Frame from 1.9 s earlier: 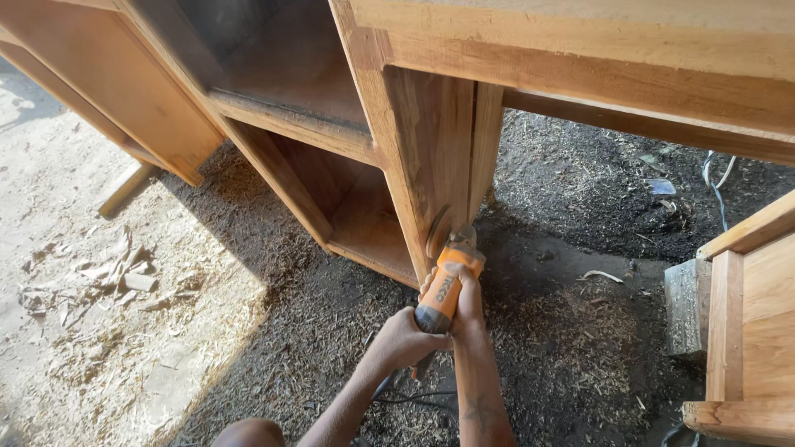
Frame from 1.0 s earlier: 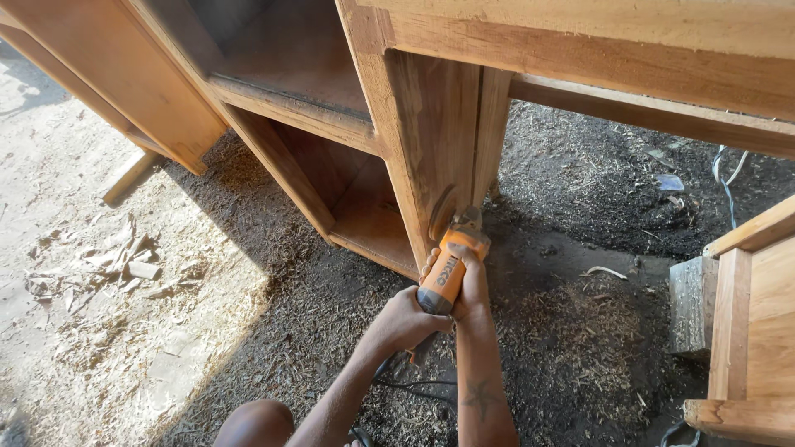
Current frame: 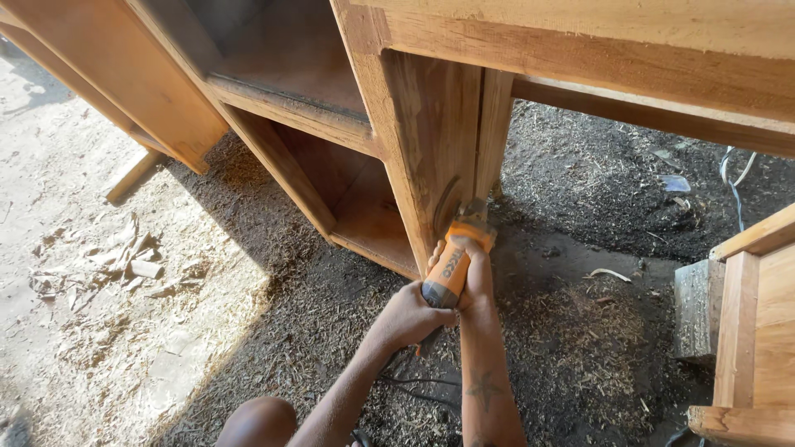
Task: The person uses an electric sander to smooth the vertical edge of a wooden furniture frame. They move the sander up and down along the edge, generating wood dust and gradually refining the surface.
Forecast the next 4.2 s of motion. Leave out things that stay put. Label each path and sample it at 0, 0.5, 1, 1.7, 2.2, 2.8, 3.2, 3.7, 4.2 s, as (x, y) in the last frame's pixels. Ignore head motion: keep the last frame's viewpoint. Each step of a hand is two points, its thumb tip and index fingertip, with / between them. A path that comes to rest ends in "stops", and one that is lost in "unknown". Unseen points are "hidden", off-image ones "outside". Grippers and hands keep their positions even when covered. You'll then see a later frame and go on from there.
orange electric angle grinder sander: (458, 251) (455, 255) (453, 249) (453, 253) (451, 260) (453, 257) (458, 253) (453, 256) (444, 240)
left hand: (450, 322)/(438, 304) (446, 327)/(431, 305) (444, 326)/(434, 298) (445, 324)/(434, 304) (446, 327)/(429, 308) (448, 327)/(430, 306) (452, 320)/(435, 300) (444, 326)/(427, 307) (436, 327)/(423, 297)
right hand: (457, 238)/(443, 242) (454, 239)/(442, 243) (451, 234)/(439, 238) (451, 238)/(438, 244) (447, 240)/(434, 246) (453, 240)/(441, 243) (455, 233)/(440, 240) (451, 236)/(437, 244) (440, 225)/(427, 231)

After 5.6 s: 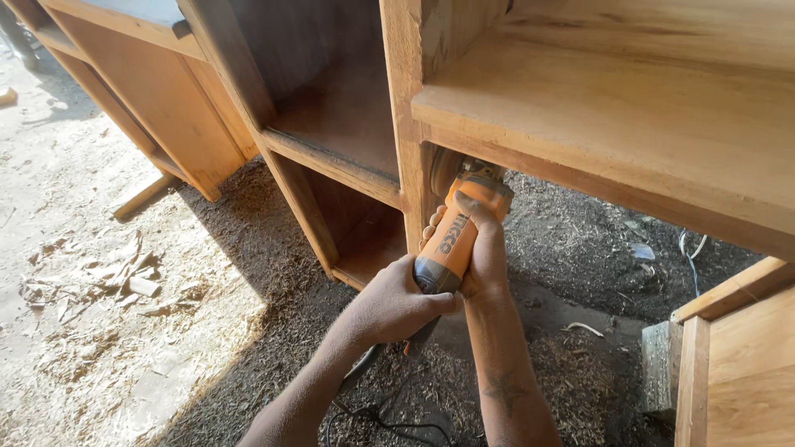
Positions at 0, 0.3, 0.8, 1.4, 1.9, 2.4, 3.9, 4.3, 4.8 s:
left hand: (456, 305)/(435, 276) (452, 308)/(434, 275) (448, 313)/(427, 280) (455, 302)/(440, 282) (462, 302)/(443, 288) (457, 306)/(444, 285) (457, 317)/(444, 287) (460, 307)/(447, 281) (459, 320)/(446, 290)
right hand: (463, 196)/(446, 204) (462, 193)/(443, 200) (455, 196)/(439, 204) (469, 190)/(453, 198) (472, 191)/(454, 198) (465, 193)/(452, 198) (467, 204)/(447, 211) (470, 191)/(453, 201) (466, 213)/(451, 223)

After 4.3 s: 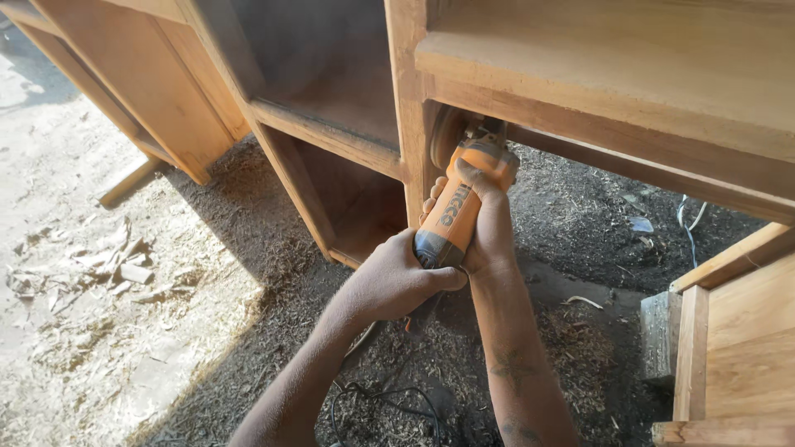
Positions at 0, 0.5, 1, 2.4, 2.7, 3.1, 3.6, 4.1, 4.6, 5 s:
orange electric angle grinder sander: (466, 190) (462, 208) (457, 225) (454, 234) (455, 243) (454, 256) (449, 243) (448, 244) (446, 235) (439, 215)
left hand: (457, 284)/(442, 259) (455, 298)/(440, 267) (448, 304)/(438, 281) (447, 315)/(430, 289) (448, 319)/(433, 296) (451, 321)/(437, 312) (445, 318)/(427, 299) (440, 319)/(426, 296) (438, 316)/(423, 289) (434, 295)/(422, 267)
right hand: (465, 165)/(447, 176) (460, 188)/(444, 199) (456, 204)/(440, 213) (450, 217)/(436, 225) (449, 224)/(437, 234) (448, 237)/(439, 246) (443, 224)/(433, 232) (440, 227)/(428, 234) (437, 220)/(427, 227) (430, 195)/(418, 204)

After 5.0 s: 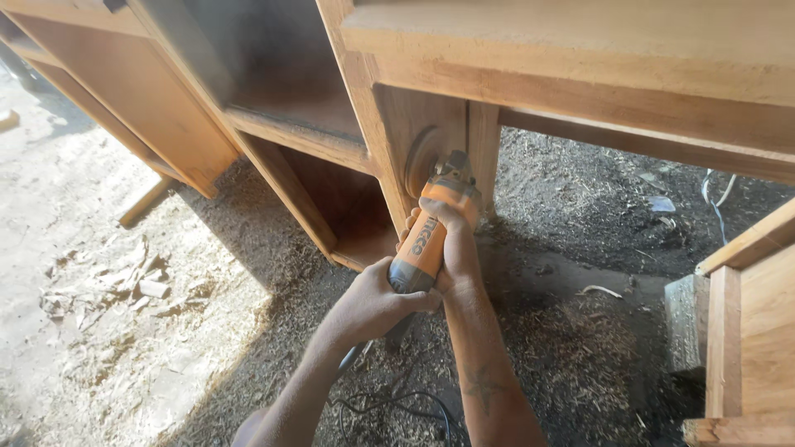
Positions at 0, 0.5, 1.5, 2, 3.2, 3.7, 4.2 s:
orange electric angle grinder sander: (437, 219) (435, 186) (437, 147) (423, 166) (442, 157) (422, 167) (430, 170)
left hand: (434, 304)/(424, 275) (431, 278)/(420, 253) (441, 240)/(424, 225) (430, 267)/(413, 244) (443, 252)/(428, 239) (420, 270)/(406, 251) (432, 266)/(418, 243)
right hand: (427, 199)/(418, 209) (423, 166)/(416, 178) (425, 113)/(421, 121) (406, 137)/(401, 150) (430, 129)/(422, 133) (404, 136)/(398, 144) (416, 137)/(413, 146)

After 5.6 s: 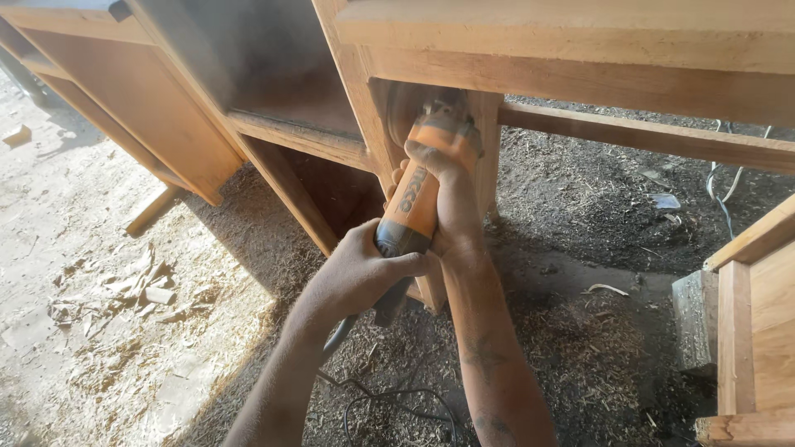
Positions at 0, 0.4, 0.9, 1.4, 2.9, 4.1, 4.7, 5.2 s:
orange electric angle grinder sander: (429, 171) (427, 175) (422, 177) (425, 170) (431, 209) (445, 223) (450, 232) (452, 233)
left hand: (429, 268)/(418, 250) (427, 271)/(417, 249) (426, 273)/(415, 250) (426, 269)/(414, 247) (426, 304)/(418, 279) (437, 305)/(423, 285) (444, 311)/(428, 291) (450, 309)/(438, 287)
right hand: (416, 145)/(409, 159) (413, 149)/(410, 155) (409, 150)/(405, 158) (410, 146)/(406, 160) (415, 194)/(410, 200) (437, 212)/(428, 217) (442, 219)/(434, 225) (443, 215)/(437, 225)

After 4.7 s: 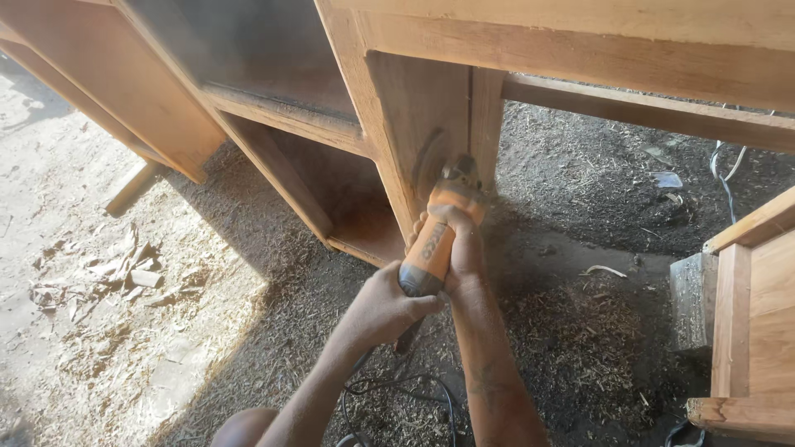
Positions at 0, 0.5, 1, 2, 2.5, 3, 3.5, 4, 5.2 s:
orange electric angle grinder sander: (445, 223) (448, 225) (446, 219) (445, 226) (443, 242) (446, 257) (445, 255) (444, 251) (454, 248)
left hand: (439, 308)/(422, 285) (446, 307)/(432, 281) (442, 308)/(431, 280) (439, 311)/(423, 289) (438, 321)/(426, 297) (440, 328)/(427, 309) (439, 328)/(427, 308) (437, 330)/(424, 307) (445, 326)/(429, 306)
right hand: (436, 209)/(427, 215) (438, 205)/(430, 215) (436, 203)/(431, 209) (438, 211)/(429, 219) (437, 228)/(430, 234) (439, 243)/(431, 247) (438, 236)/(430, 242) (433, 239)/(426, 245) (445, 239)/(436, 243)

